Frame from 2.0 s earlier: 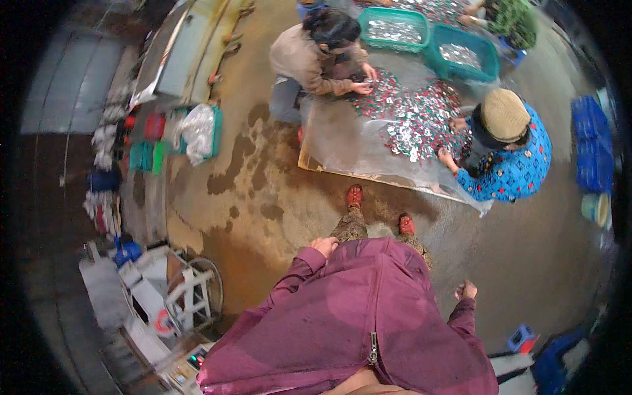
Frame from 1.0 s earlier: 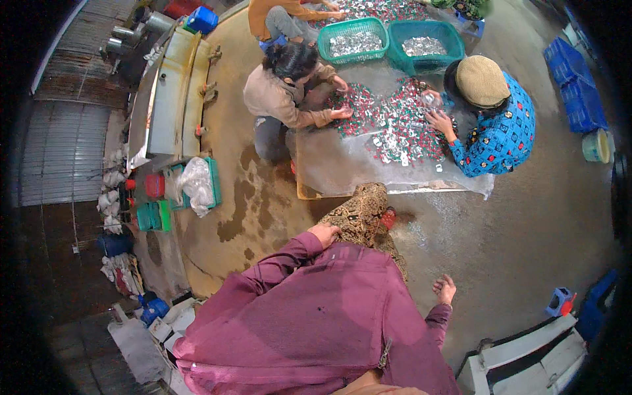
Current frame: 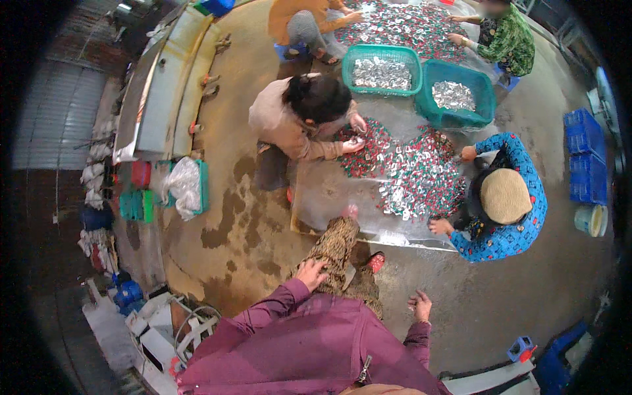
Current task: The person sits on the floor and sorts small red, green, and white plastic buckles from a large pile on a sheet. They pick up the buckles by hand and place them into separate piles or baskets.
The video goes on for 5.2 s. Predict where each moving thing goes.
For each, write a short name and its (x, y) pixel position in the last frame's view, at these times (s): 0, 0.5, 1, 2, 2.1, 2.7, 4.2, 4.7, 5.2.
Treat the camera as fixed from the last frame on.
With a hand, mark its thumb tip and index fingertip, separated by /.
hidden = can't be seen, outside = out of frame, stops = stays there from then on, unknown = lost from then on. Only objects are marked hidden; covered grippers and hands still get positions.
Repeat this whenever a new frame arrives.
left hand: (325, 276)/(324, 267) (326, 264)/(324, 260) (316, 284)/(314, 276) (370, 203)/(372, 201) (371, 203)/(374, 201) (380, 192)/(385, 190) (395, 191)/(400, 186) (397, 181)/(401, 178) (397, 183)/(403, 180)
right hand: (416, 298)/(417, 290) (371, 269)/(379, 258) (401, 287)/(402, 280) (406, 208)/(402, 193) (406, 206)/(401, 192) (406, 182)/(408, 180) (403, 190)/(403, 187) (402, 186)/(402, 182) (401, 186)/(401, 182)

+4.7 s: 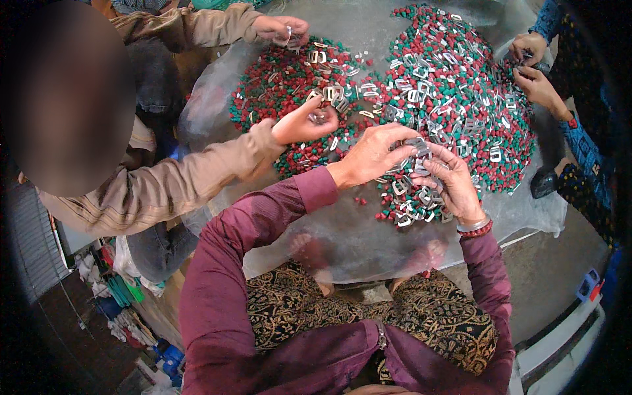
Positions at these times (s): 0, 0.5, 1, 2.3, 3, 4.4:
handful of silver buckles: (407, 150) (406, 156) (405, 161) (390, 177) (385, 141) (432, 198)
handful of silver buckles: (425, 166) (424, 164) (422, 174) (483, 196) hidden (469, 216)
left hand: (412, 154)/(418, 141) (415, 161)/(430, 144) (407, 155)/(417, 148) (410, 171)/(416, 177) (396, 135)/(395, 138) (420, 202)/(434, 198)
right hand: (429, 160)/(421, 147) (426, 162)/(420, 150) (422, 167)/(415, 157) (485, 196)/(483, 185) (424, 183)/(426, 177) (459, 214)/(459, 197)

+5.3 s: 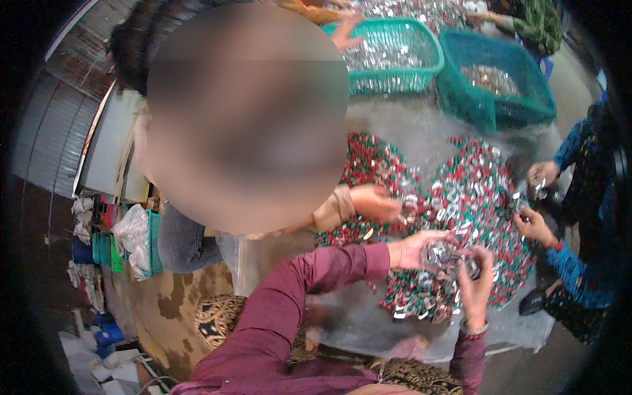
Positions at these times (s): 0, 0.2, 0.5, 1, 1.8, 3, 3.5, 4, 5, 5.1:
handful of silver buckles: (439, 256) (429, 256) (447, 147) hidden hidden hidden hidden hidden hidden hidden
handful of silver buckles: hidden hidden hidden hidden (454, 283) (449, 286) (453, 297) (456, 290) (444, 301) (443, 301)
left hand: (443, 229)/(452, 245) (430, 237)/(447, 241) (427, 130)/(446, 125) (422, 310)/(427, 307) (426, 243)/(437, 236) (429, 276)/(429, 276) (415, 285)/(422, 276) (417, 285)/(422, 279) (428, 292)/(434, 285) (427, 290)/(431, 285)
right hand: (459, 263)/(466, 250) (431, 266)/(434, 244) (482, 264)/(482, 248) (504, 277)/(521, 260) (455, 287)/(457, 276) (454, 291)/(458, 295) (458, 290)/(453, 285) (469, 288)/(454, 287) (445, 293)/(444, 291) (443, 292)/(441, 291)

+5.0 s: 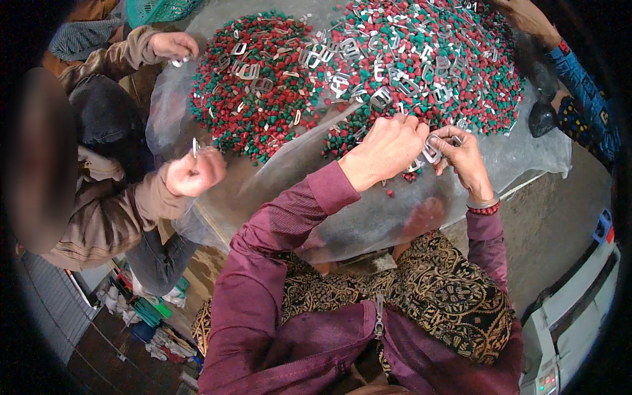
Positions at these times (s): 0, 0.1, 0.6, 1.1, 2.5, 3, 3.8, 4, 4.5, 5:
handful of silver buckles: (436, 149) (434, 150) (447, 141) (443, 140) (452, 163) (416, 158) (410, 136) (408, 130) (402, 113) (406, 122)
handful of silver buckles: hidden hidden (414, 130) (405, 124) (372, 116) (361, 123) (343, 135) (373, 132) (360, 100) (381, 99)
left hand: (409, 147)/(412, 134) (407, 144)/(408, 135) (434, 138)/(423, 133) (428, 130)/(419, 129) (385, 107)/(390, 103) (359, 152)/(358, 146) (362, 123)/(363, 128) (371, 138)/(370, 126) (376, 106)/(369, 97) (385, 123)/(381, 114)
right hand: (432, 139)/(430, 136) (430, 138)/(427, 137) (445, 126)/(435, 122) (444, 131)/(433, 122) (445, 155)/(438, 148) (412, 161)/(418, 153) (398, 135)/(392, 126) (409, 132)/(405, 123) (403, 124)/(405, 132) (410, 126)/(414, 132)

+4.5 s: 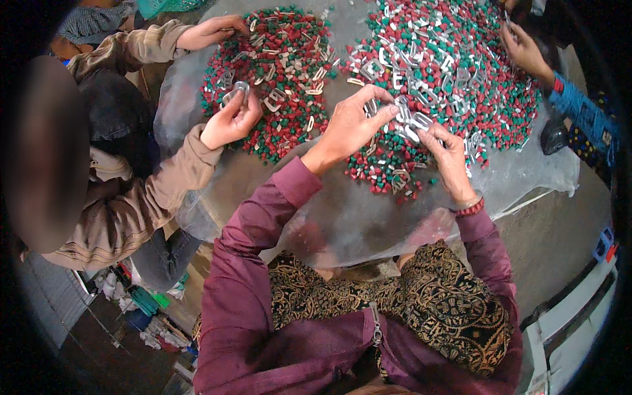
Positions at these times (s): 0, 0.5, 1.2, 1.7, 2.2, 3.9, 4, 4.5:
handful of silver buckles: (419, 123) (422, 132) (431, 162) (435, 169) (442, 147) hidden hidden hidden
handful of silver buckles: (377, 107) (399, 108) (399, 127) (396, 152) (408, 135) (407, 134) (401, 121) hidden
left hand: (394, 114)/(387, 105) (401, 133)/(399, 124) (410, 130)/(413, 118) (406, 160)/(411, 148) (414, 131)/(414, 123) (402, 107)/(417, 102) (391, 100)/(409, 95) outside
right hand: (419, 135)/(420, 143) (426, 137)/(429, 144) (425, 147)/(418, 137) (425, 167)/(416, 156) (437, 141)/(424, 128) (417, 147)/(411, 106) (406, 144)/(405, 101) (476, 121)/(477, 93)

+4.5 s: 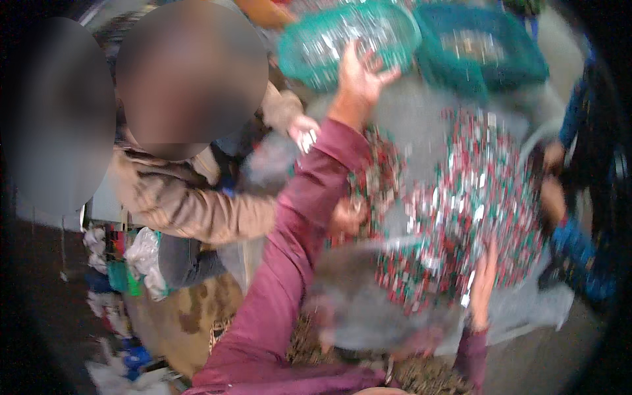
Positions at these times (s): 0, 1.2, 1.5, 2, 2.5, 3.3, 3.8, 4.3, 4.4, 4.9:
handful of silver buckles: hidden (422, 199) (429, 211) hidden hidden (447, 240) (426, 253) (418, 224) (431, 244) (424, 233)
handful of silver buckles: hidden (458, 244) (472, 257) (497, 276) (460, 284) (480, 284) (468, 276) (434, 275) (450, 273) (465, 271)
left hand: (350, 38)/(360, 38) (422, 212)/(432, 178) (432, 213)/(440, 199) (428, 238)/(426, 226) (458, 246)/(462, 240) (449, 252)/(459, 242) (435, 252)/(435, 252) (430, 229)/(436, 219) (431, 241)/(431, 231) (427, 230)/(419, 220)
right hand: (483, 256)/(491, 235) (454, 241)/(450, 226) (469, 256)/(472, 239) (498, 273)/(498, 265) (454, 285)/(459, 274) (491, 283)/(488, 276) (459, 274)/(460, 266) (428, 278)/(439, 268) (439, 272)/(449, 272) (462, 241)/(463, 230)

